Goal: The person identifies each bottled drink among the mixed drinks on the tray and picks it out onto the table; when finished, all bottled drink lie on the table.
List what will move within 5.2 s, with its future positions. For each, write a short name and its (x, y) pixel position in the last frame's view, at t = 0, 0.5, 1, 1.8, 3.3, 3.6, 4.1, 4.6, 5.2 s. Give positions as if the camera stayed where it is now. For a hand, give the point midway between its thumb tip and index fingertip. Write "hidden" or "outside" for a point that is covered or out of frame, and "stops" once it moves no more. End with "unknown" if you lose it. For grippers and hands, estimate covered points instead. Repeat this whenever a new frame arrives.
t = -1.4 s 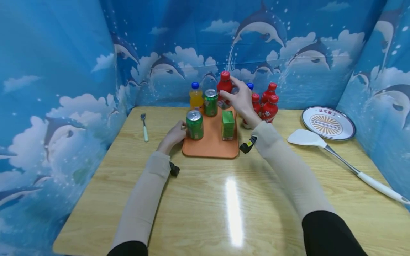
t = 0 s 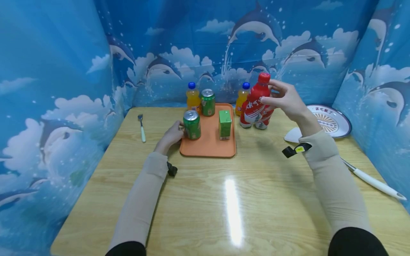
red drink bottle with red cap: (257, 100) (281, 104) (287, 109) (284, 113) stops
right hand: (260, 89) (285, 95) (290, 99) (288, 104) (289, 108) (289, 108) (290, 80) (212, 88) (197, 92)

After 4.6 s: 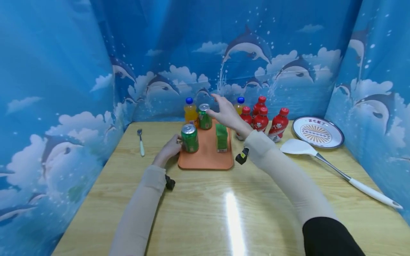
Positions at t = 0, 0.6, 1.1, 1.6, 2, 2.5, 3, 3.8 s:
orange soda bottle with blue cap: (190, 113) (190, 113) (190, 113) (189, 114) (188, 111) (187, 101) (196, 101) (236, 108)
right hand: (209, 102) (195, 105) (189, 106) (188, 107) (185, 103) (183, 91) (194, 90) (236, 93)

